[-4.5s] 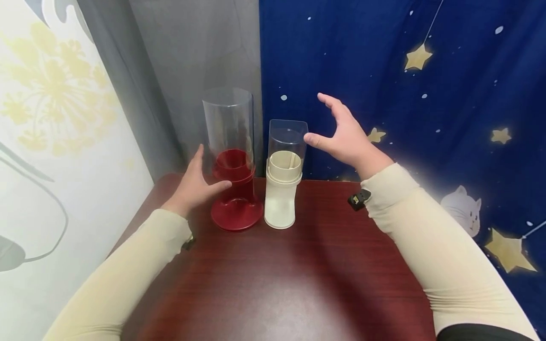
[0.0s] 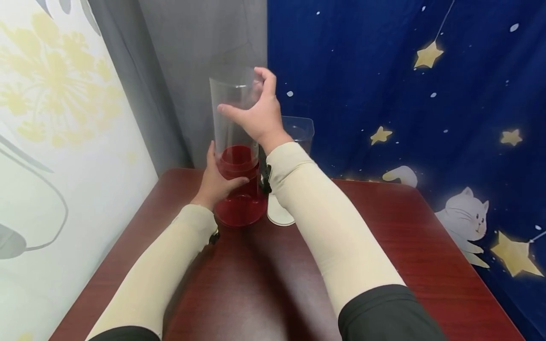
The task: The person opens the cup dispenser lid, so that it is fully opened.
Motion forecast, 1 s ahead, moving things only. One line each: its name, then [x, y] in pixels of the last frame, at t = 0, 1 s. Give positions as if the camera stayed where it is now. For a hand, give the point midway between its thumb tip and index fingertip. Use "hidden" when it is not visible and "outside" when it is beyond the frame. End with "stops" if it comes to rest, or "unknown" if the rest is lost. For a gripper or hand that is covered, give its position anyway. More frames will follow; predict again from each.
tall clear cylindrical dispenser cover: [236, 120] [251, 129]
right hand: [233, 87] [257, 91]

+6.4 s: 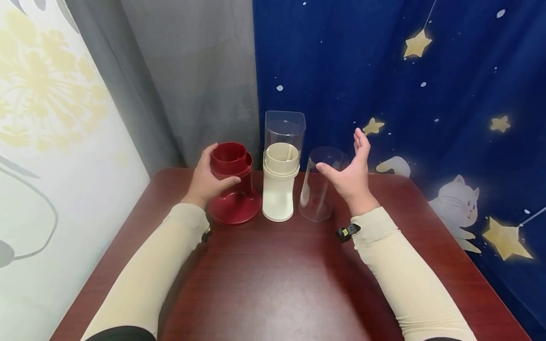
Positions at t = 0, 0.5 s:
left hand: [223, 160] [228, 140]
right hand: [333, 144] [329, 115]

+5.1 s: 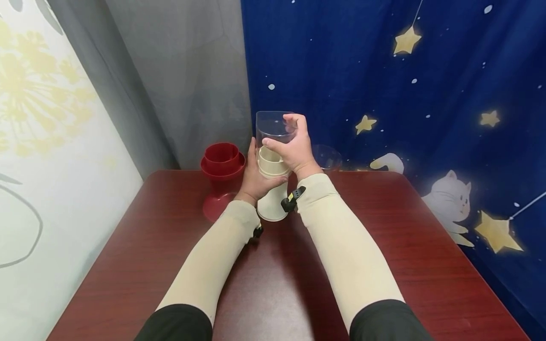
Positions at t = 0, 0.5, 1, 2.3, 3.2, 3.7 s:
clear D-shaped dispenser cover: [276, 141] [275, 142] [275, 143] [276, 141] [287, 116] [297, 114]
right hand: [269, 128] [269, 130] [269, 132] [271, 129] [287, 97] [299, 92]

